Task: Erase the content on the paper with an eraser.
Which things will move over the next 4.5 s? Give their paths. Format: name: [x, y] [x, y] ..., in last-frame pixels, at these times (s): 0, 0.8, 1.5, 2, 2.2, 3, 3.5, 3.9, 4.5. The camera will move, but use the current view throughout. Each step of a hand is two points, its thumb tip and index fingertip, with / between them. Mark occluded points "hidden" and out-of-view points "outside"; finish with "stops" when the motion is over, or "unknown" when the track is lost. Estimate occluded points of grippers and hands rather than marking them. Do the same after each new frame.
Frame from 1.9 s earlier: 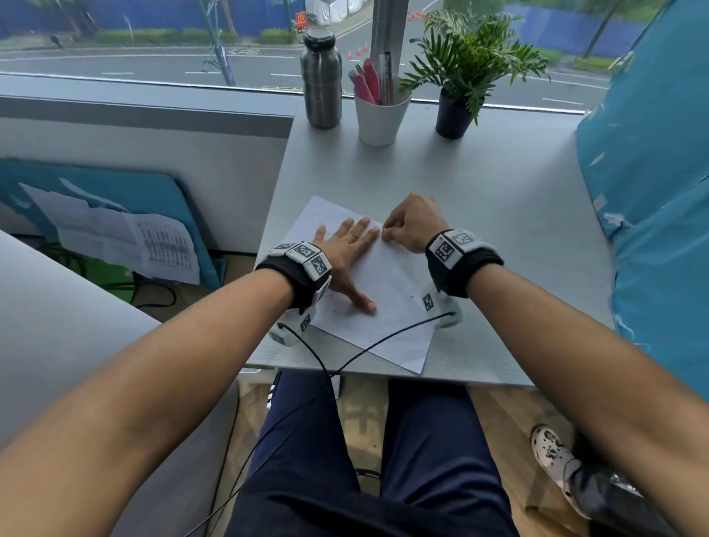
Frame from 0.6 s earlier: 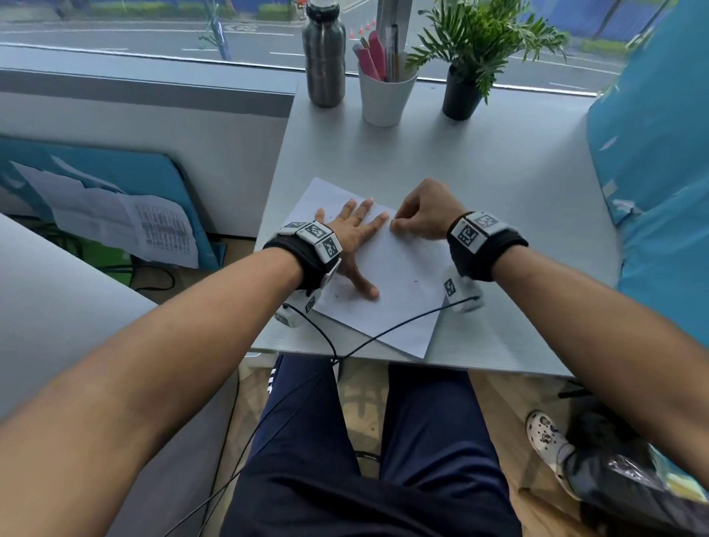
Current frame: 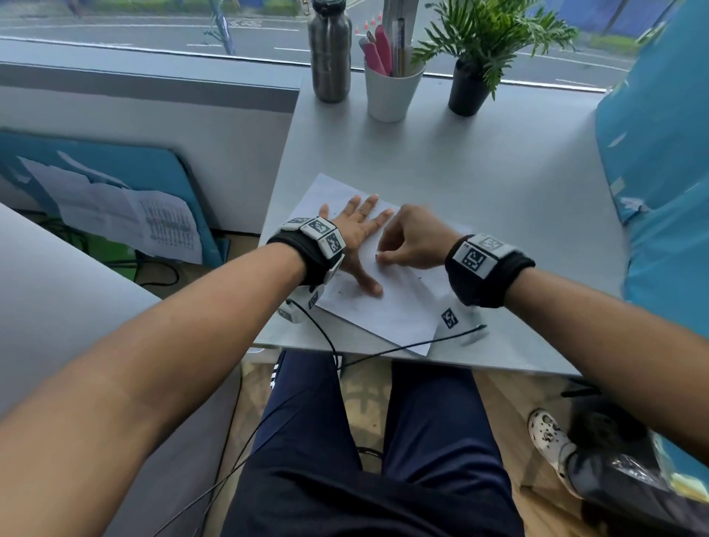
small eraser: [378, 257] [374, 258] [365, 256] [362, 244] [377, 223] [376, 220] [393, 238] [425, 251] [424, 251]
left hand: [379, 296]/[386, 208] [380, 297]/[387, 208] [380, 296]/[381, 205] [379, 295]/[379, 202] [381, 294]/[380, 202] [383, 292]/[371, 197] [380, 294]/[383, 205] [374, 227]/[367, 191] [383, 260]/[397, 219]
right hand: [387, 251]/[389, 251] [381, 255]/[386, 259] [373, 252]/[379, 255] [372, 242]/[380, 247] [378, 224]/[383, 227] [383, 221]/[388, 224] [395, 241]/[399, 240] [426, 254]/[430, 252] [424, 253]/[429, 251]

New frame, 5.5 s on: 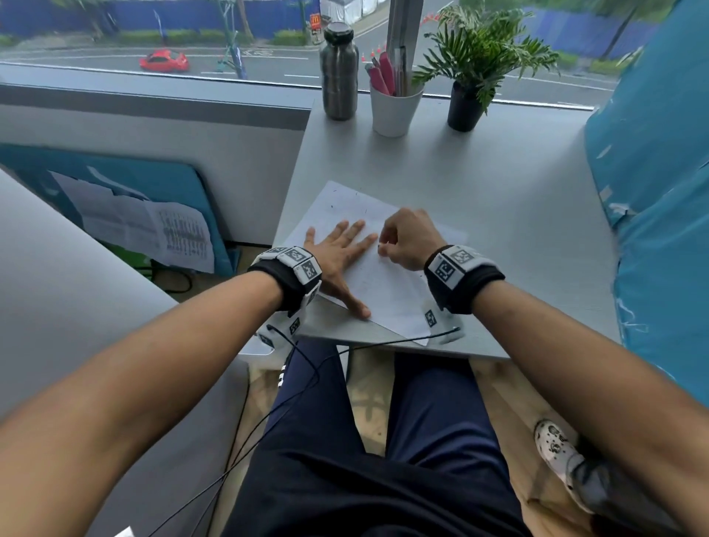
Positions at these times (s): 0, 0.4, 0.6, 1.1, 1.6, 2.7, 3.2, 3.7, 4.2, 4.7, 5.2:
small eraser: [380, 249] [377, 261] [382, 250] [371, 269] [366, 283] [412, 263] [412, 262] [412, 263] [365, 255] [350, 283] [356, 266]
left hand: [368, 317]/[375, 231] [367, 321]/[374, 232] [367, 321]/[376, 233] [367, 324]/[377, 234] [367, 323]/[379, 233] [366, 321]/[380, 236] [396, 350]/[416, 302] [362, 279]/[359, 217] [363, 314]/[355, 238] stops
right hand: [381, 247]/[384, 247] [377, 263]/[378, 263] [383, 247]/[386, 249] [373, 265]/[376, 265] [372, 280]/[376, 279] [415, 264]/[417, 265] [413, 264]/[416, 262] [414, 265]/[417, 263] [364, 253]/[368, 252] [353, 282]/[360, 287] [361, 262]/[364, 267]

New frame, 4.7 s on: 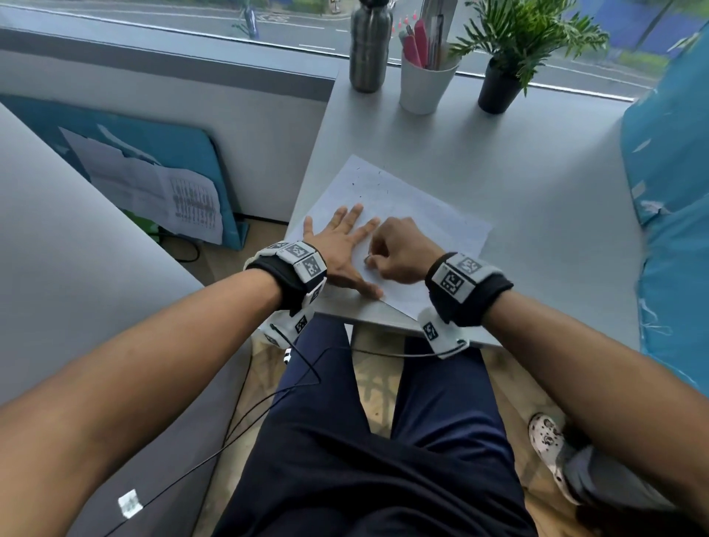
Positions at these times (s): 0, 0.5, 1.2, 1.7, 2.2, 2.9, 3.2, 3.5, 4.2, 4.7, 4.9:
small eraser: [369, 262] [376, 246] [374, 252] [386, 246] [384, 249] [377, 292] [378, 293] [378, 286] [429, 229] stops
left hand: [382, 297]/[376, 216] [382, 296]/[375, 217] [380, 296]/[375, 217] [381, 299]/[380, 218] [365, 273]/[376, 218] [359, 268]/[377, 220] [360, 268]/[378, 219] [361, 269]/[378, 220] [412, 300]/[422, 258] [428, 334]/[442, 287] [399, 279]/[405, 229]
right hand: [373, 262]/[379, 268] [382, 242]/[384, 248] [377, 251]/[381, 254] [386, 247]/[389, 249] [387, 251]/[387, 250] [384, 289]/[382, 292] [382, 294]/[378, 293] [384, 287]/[378, 284] [431, 228]/[431, 226] stops

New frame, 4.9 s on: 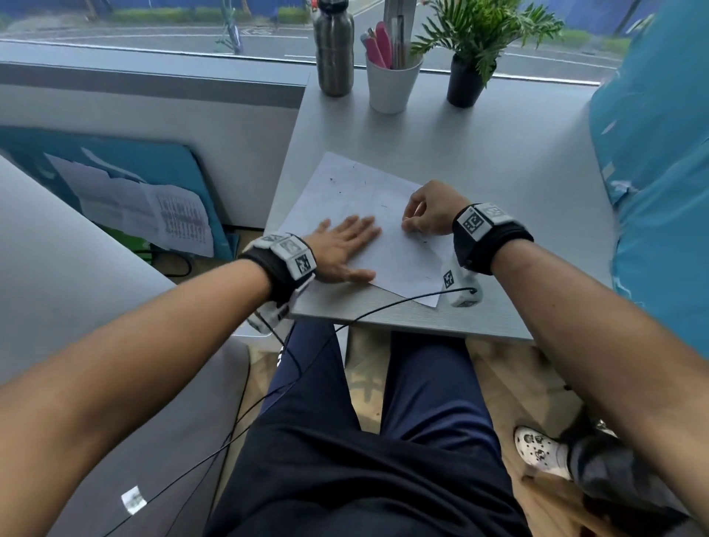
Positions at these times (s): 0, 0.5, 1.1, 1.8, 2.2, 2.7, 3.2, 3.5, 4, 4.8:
small eraser: [404, 225] [369, 267] [410, 239] [420, 241] [361, 234] [349, 261] [351, 263] [348, 261] [344, 263] [406, 231]
left hand: [375, 275]/[379, 226] [367, 282]/[369, 216] [365, 275]/[366, 216] [352, 276]/[363, 205] [347, 275]/[359, 200] [346, 276]/[358, 200] [347, 277]/[358, 201] [347, 278]/[358, 200] [346, 278]/[359, 201] [355, 261]/[358, 206]
right hand: [404, 227]/[406, 225] [371, 261]/[371, 261] [412, 238]/[413, 237] [421, 241]/[422, 239] [359, 234]/[364, 234] [356, 257]/[358, 262] [356, 257]/[356, 260] [352, 254]/[352, 256] [349, 257]/[349, 257] [408, 231]/[412, 233]

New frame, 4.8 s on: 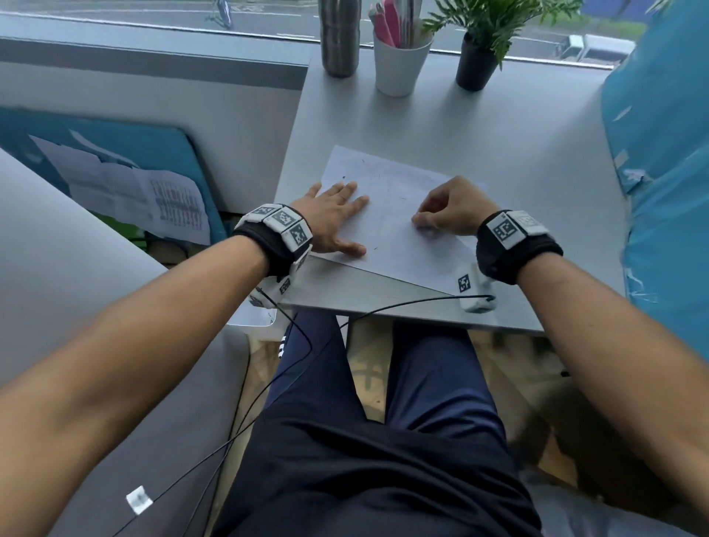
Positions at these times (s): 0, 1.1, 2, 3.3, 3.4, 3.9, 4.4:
white paper sheet: [393, 218] [408, 221] [402, 218] [407, 226] stops
small eraser: [415, 220] [421, 225] [372, 241] [395, 189] [394, 189] [396, 191] [389, 195]
left hand: [363, 252]/[365, 194] [381, 269]/[386, 196] [376, 280]/[382, 189] [381, 274]/[382, 186] [379, 274]/[382, 187] [376, 242]/[388, 165] [376, 244]/[388, 167]
right hand: [418, 221]/[421, 222] [423, 224]/[426, 227] [376, 239]/[377, 240] [396, 191]/[397, 191] [397, 189]/[398, 187] [398, 193]/[400, 191] [395, 196]/[397, 197]

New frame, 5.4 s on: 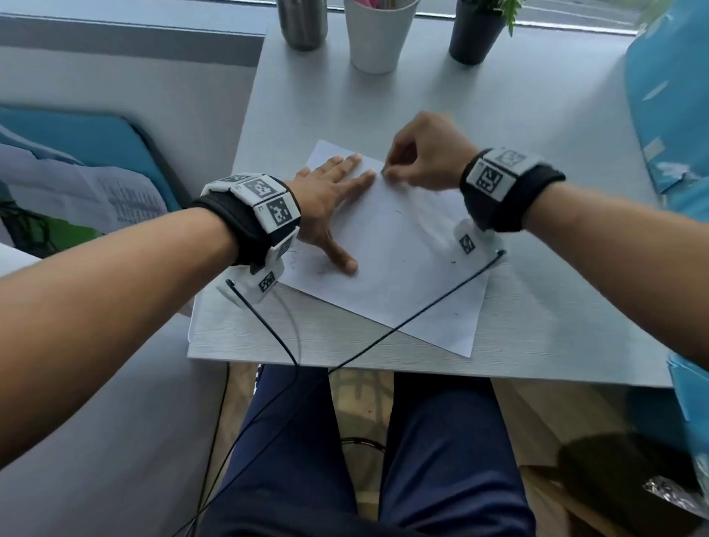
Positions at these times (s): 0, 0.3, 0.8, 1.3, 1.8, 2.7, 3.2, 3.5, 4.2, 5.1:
small eraser: [384, 173] [383, 180] [365, 240] [433, 230] [432, 230] [432, 231] [432, 230] [433, 230] [362, 237] [370, 260]
left hand: [354, 269]/[370, 169] [354, 271]/[371, 170] [352, 274]/[372, 169] [393, 282]/[398, 199] [364, 219]/[343, 155] [386, 231]/[390, 183] [393, 304]/[416, 237] [347, 213]/[327, 150] [328, 308]/[356, 200] [329, 307]/[357, 200]
right hand: [391, 172]/[389, 171] [386, 180]/[386, 178] [370, 237]/[375, 238] [434, 229]/[439, 229] [432, 229]/[439, 229] [432, 230]/[440, 230] [432, 232]/[439, 230] [433, 231]/[441, 229] [364, 236]/[360, 232] [374, 259]/[369, 259]

